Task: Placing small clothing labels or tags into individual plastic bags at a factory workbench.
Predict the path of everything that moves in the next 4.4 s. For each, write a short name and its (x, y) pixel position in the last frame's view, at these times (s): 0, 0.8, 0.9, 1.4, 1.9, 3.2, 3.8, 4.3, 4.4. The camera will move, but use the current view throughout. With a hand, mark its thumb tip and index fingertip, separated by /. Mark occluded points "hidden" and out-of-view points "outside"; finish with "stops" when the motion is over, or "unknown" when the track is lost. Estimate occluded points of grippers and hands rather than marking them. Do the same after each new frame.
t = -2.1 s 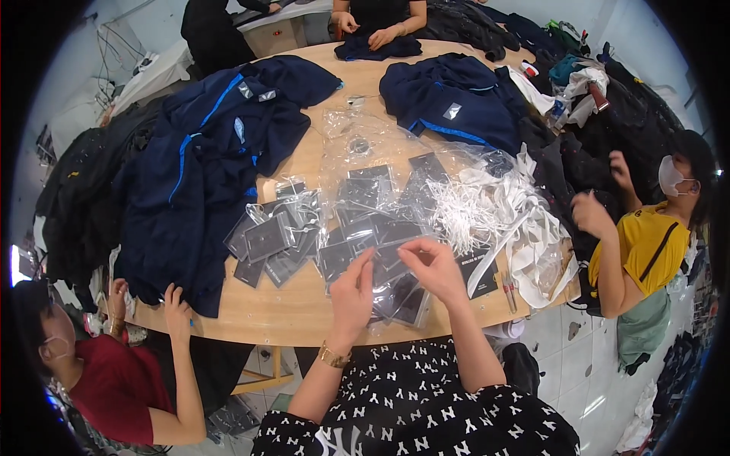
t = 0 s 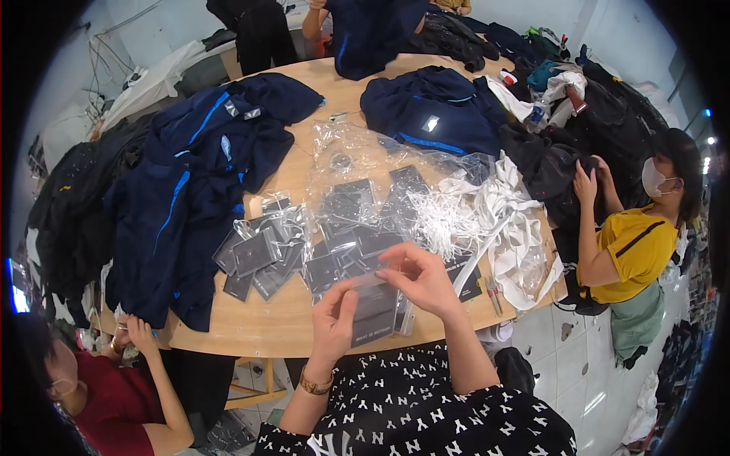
bagged dark gray hang tag: (373, 311) (376, 304) (376, 303) (375, 300) (377, 302) (329, 298) (361, 301) (378, 299) (378, 299)
white tag string: (379, 275) (372, 264) (374, 264) (378, 263) (371, 267) (325, 284) (363, 275) (372, 276) (372, 277)
left hand: (355, 293)/(364, 282) (353, 285)/(353, 268) (355, 285)/(355, 267) (360, 288)/(360, 270) (366, 293)/(364, 275) (304, 279)/(307, 277) (338, 287)/(336, 282) (350, 289)/(350, 280) (350, 289)/(350, 281)
right hand: (384, 276)/(383, 270) (379, 271)/(375, 260) (380, 273)/(375, 257) (383, 275)/(379, 257) (379, 272)/(373, 259) (356, 282)/(356, 271) (381, 268)/(369, 258) (386, 261)/(381, 260) (386, 260)/(383, 262)

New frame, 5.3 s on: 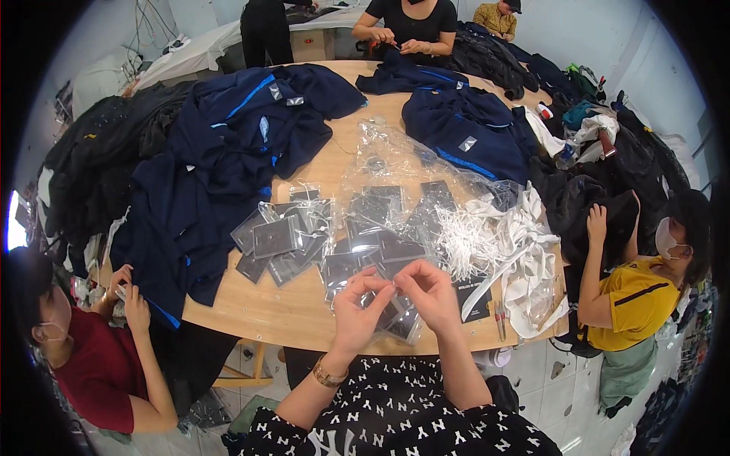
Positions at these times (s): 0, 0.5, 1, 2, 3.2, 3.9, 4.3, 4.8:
bagged dark gray hang tag: (392, 311) (391, 313) (376, 311) (260, 225) stops
bagged dark gray hang tag: hidden hidden hidden hidden (373, 277) (359, 286) (375, 295) (373, 296)
white tag string: (394, 284) (391, 284) (367, 289) hidden hidden hidden hidden hidden
left hand: (390, 291)/(390, 288) (391, 293)/(389, 288) (364, 296)/(375, 267) (414, 266)/(405, 243) (389, 299)/(382, 275) (334, 255)/(344, 254) (348, 259)/(361, 258) (359, 272)/(372, 265)
right hand: (398, 279)/(398, 281) (397, 278)/(398, 284) (378, 283)/(373, 275) (429, 272)/(430, 266) (409, 246)/(412, 242) (391, 273)/(390, 270) (397, 269)/(389, 258) (388, 271)/(387, 254)

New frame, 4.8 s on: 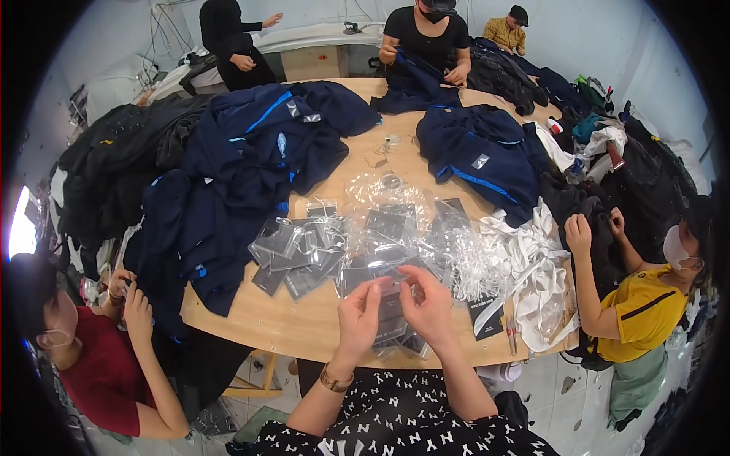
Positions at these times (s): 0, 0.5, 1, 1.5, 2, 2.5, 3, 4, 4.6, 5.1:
bagged dark gray hang tag: (389, 310) (392, 318) (400, 324) (391, 316) (387, 308) (388, 310) (394, 301) (392, 325) stops
white tag string: (400, 280) (401, 282) (381, 292) (369, 290) (384, 285) (394, 282) (390, 287) (395, 290) stops
left hand: (376, 286)/(388, 281) (378, 290)/(391, 283) (377, 295)/(383, 296) (362, 287)/(364, 290) (341, 279)/(347, 282) (357, 284)/(360, 283) (376, 293)/(374, 281) (388, 298)/(386, 292) stops
right hand: (404, 287)/(403, 270) (404, 286)/(405, 276) (393, 295)/(393, 291) (391, 296)/(389, 281) (411, 277)/(411, 276) (414, 285)/(407, 270) (406, 279)/(403, 282) (400, 287)/(396, 285) (399, 289)/(397, 286) (400, 292)/(398, 291)

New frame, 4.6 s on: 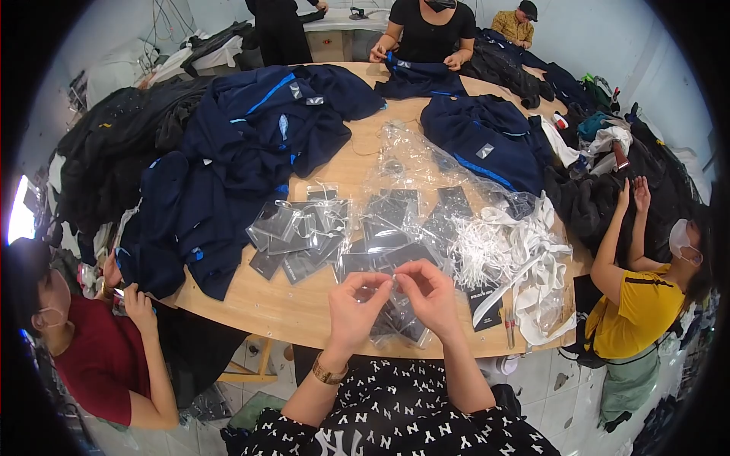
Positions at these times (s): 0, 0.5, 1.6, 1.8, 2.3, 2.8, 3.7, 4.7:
bagged dark gray hang tag: (395, 312) (396, 313) (397, 306) (333, 277) (293, 226) stops
bagged dark gray hang tag: hidden hidden hidden hidden hidden hidden (374, 289) (349, 284)
white tag string: (394, 277) (396, 281) (399, 273) (358, 250) (283, 204) stops
white tag string: hidden hidden hidden hidden hidden hidden (436, 255) (416, 257)
left hand: (388, 285)/(386, 280) (391, 286)/(392, 281) (415, 321)/(389, 255) (364, 291)/(349, 243) (340, 248)/(311, 218) (427, 289)/(416, 258) (386, 306)/(387, 284) (338, 275)/(327, 259)
right hand: (401, 276)/(398, 273) (401, 280)/(399, 278) (408, 270)/(404, 266) (433, 257)/(433, 247) (447, 265)/(450, 255) (463, 262)/(463, 255) (436, 258)/(436, 255) (416, 266)/(417, 261)

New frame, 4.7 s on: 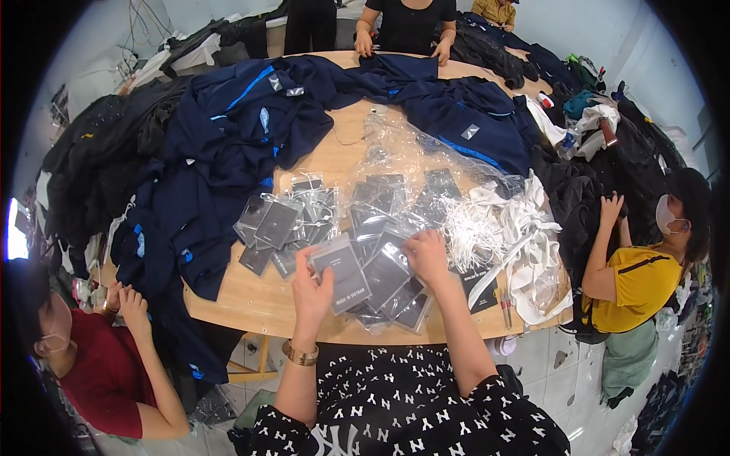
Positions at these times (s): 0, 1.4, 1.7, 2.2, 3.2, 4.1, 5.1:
bagged dark gray hang tag: (340, 274) (370, 289) (375, 293) (373, 293) (371, 295) (366, 284) (374, 299)
white tag string: (406, 242) (364, 255) (369, 255) (369, 255) (366, 266) (362, 264) (372, 271)
left hand: (328, 265)/(315, 249) (348, 264)/(351, 256) (351, 266)/(354, 257) (353, 268)/(355, 258) (364, 272)/(367, 266) (342, 269)/(342, 267) (366, 279)/(363, 277)
right hand: (407, 250)/(408, 245) (372, 259)/(372, 256) (377, 259)/(373, 251) (377, 260)/(375, 250) (377, 268)/(372, 261) (389, 260)/(380, 246) (379, 269)/(375, 263)

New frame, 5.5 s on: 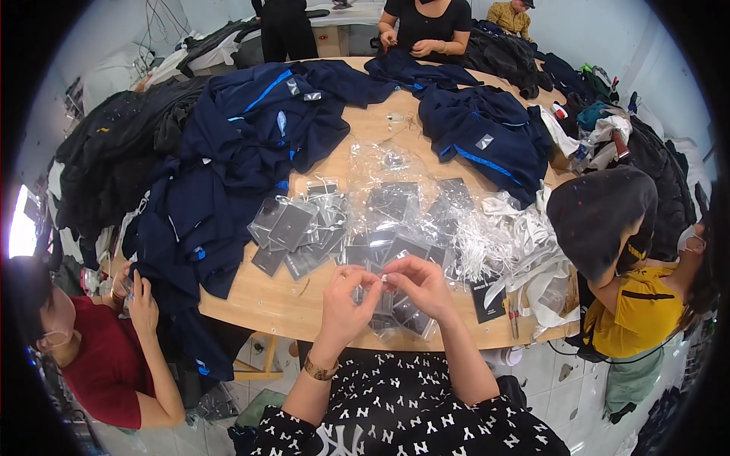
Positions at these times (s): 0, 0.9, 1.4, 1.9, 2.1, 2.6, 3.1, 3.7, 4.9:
bagged dark gray hang tag: (384, 306) (384, 308) (385, 307) (391, 307) (391, 307) (389, 309) (379, 294) (288, 223) (288, 229)
left hand: (378, 285)/(375, 285) (383, 291)/(381, 287) (381, 289)/(382, 282) (388, 287)/(388, 282) (387, 288)/(388, 282) (388, 288)/(388, 282) (365, 288)/(380, 275) (337, 235)/(321, 211) (384, 279)/(384, 267)
right hand: (391, 278)/(386, 271) (392, 282)/(388, 280) (393, 279)/(390, 277) (398, 278)/(396, 277) (399, 279)/(396, 276) (395, 282)/(393, 279) (405, 278)/(402, 274) (412, 273)/(410, 266) (458, 253)/(458, 248)

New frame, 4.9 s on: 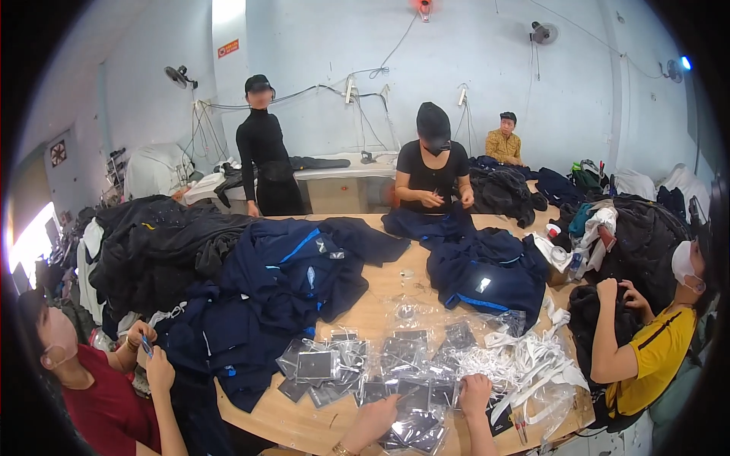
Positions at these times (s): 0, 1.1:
bagged dark gray hang tag: (411, 399) (399, 432)
right hand: (465, 384)/(464, 379) (405, 400)/(401, 390)

